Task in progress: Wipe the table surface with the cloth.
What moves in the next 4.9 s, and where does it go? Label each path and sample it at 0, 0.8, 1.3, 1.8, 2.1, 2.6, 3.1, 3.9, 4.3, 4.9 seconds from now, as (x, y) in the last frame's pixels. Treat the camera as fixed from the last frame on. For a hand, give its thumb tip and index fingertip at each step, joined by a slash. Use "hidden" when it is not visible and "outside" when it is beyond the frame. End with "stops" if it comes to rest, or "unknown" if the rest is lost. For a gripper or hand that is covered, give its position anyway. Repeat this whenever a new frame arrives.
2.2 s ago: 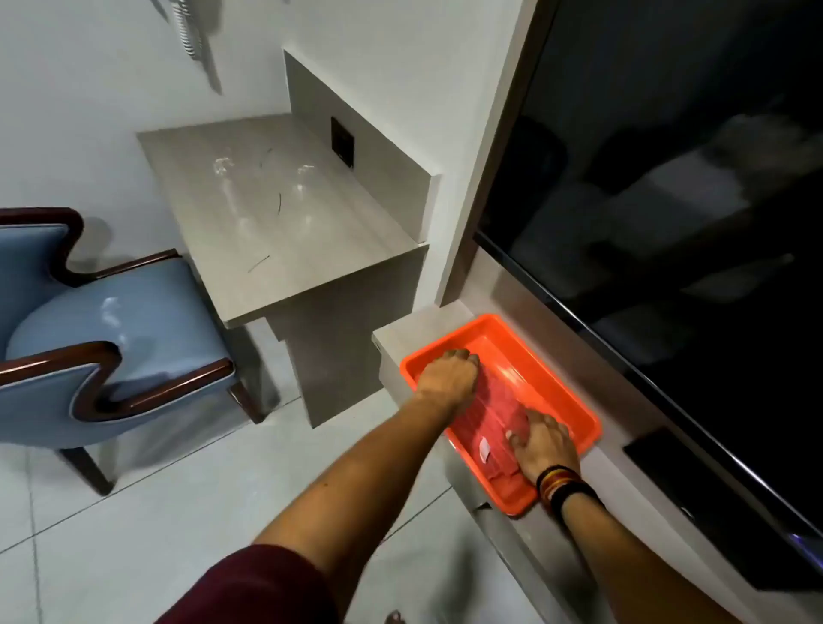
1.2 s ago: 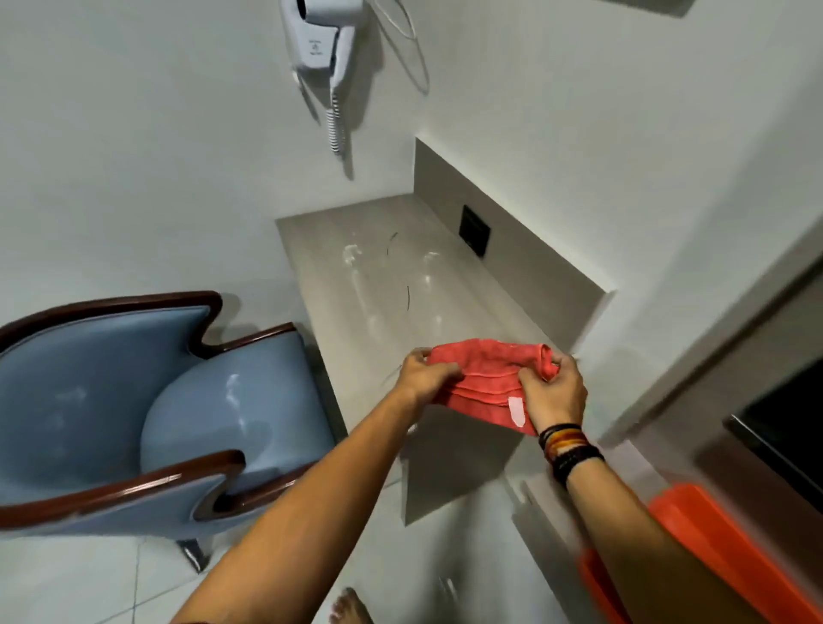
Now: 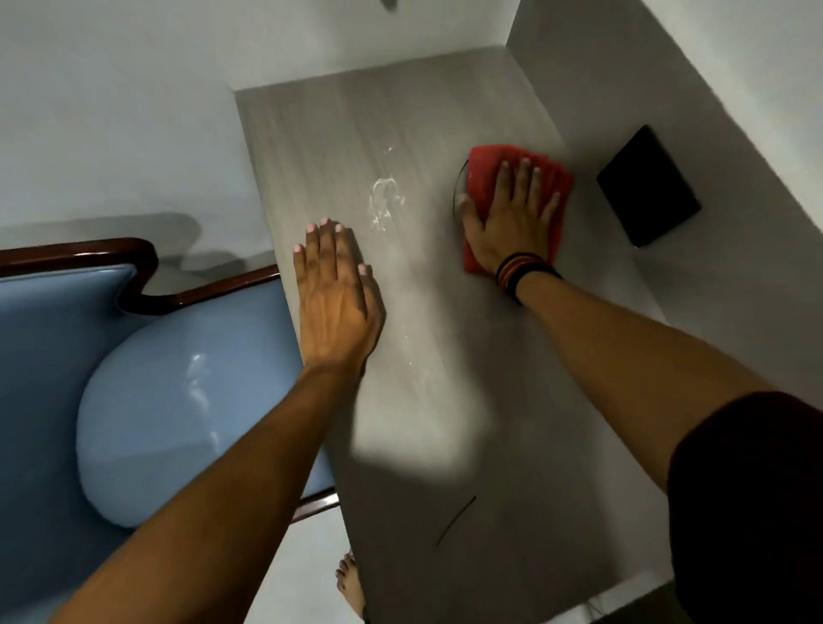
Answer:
red cloth: (517, 208) (508, 242) (552, 234) (496, 261) (485, 251) (488, 288) (465, 272) (402, 182) (405, 179) (401, 390)
left hand: (356, 266)/(332, 226) (343, 270)/(317, 225) (347, 272)/(319, 226) (348, 269)/(321, 225) (347, 271)/(320, 225) (348, 269)/(319, 225) (346, 270)/(321, 224) (346, 271)/(319, 226) (419, 149)/(394, 120) (424, 364)/(390, 318)
right hand: (467, 203)/(512, 171) (466, 220)/(507, 191) (528, 214)/(562, 187) (465, 254)/(458, 211) (451, 242)/(449, 202) (449, 282)/(445, 242) (429, 263)/(422, 225) (491, 178)/(510, 164) (492, 193)/(507, 168) (493, 195)/(510, 173)

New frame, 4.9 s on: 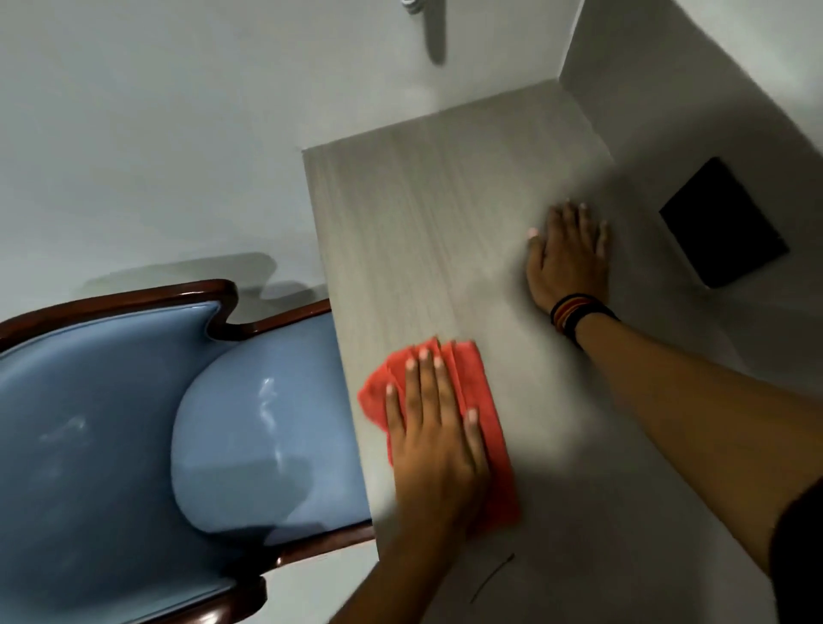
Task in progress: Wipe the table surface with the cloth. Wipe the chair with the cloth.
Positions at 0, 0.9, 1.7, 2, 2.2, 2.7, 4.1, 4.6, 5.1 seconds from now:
red cloth: (441, 431) (460, 523) (489, 555) (494, 480) (500, 388) (482, 448) outside (208, 418) (286, 465)
left hand: (464, 408)/(431, 360) (495, 530)/(474, 463) (535, 566)/(505, 490) (534, 473)/(500, 412) (536, 374)/(500, 330) (515, 440)/(489, 386) outside (193, 456)/(204, 437) (201, 430)/(191, 407)
right hand: (540, 233)/(560, 209) (556, 332)/(571, 298) (593, 453)/(618, 411) (590, 451)/(616, 408) (595, 446)/(615, 405) (597, 449)/(618, 407) outside/(393, 596) (208, 438)/(207, 433) (242, 470)/(285, 424)

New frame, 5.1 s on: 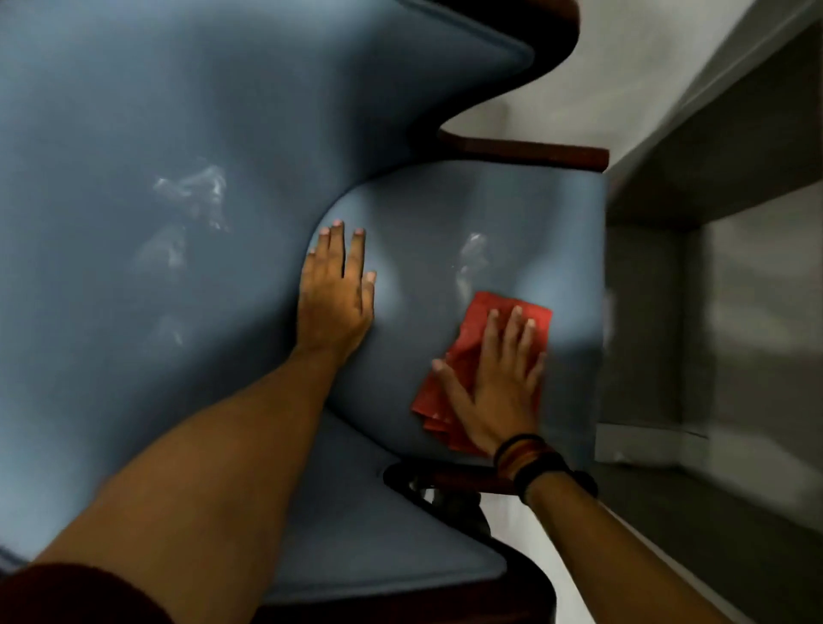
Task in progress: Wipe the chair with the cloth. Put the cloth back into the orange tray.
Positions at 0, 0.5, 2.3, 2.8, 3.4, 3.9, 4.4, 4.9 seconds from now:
red cloth: (486, 371) (472, 276) (283, 547) (275, 143) (191, 212) (60, 352) outside hidden
left hand: (366, 272)/(353, 231) (360, 276)/(348, 230) outside/(73, 186) outside/(48, 183) outside/(41, 185) outside/(26, 182) (411, 427)/(376, 461) unknown
right hand: (440, 360)/(499, 313) (432, 262)/(451, 222) (248, 464)/(249, 421) (298, 125)/(350, 145) (206, 177)/(269, 159) (82, 349)/(86, 245) (444, 503)/(386, 537) unknown

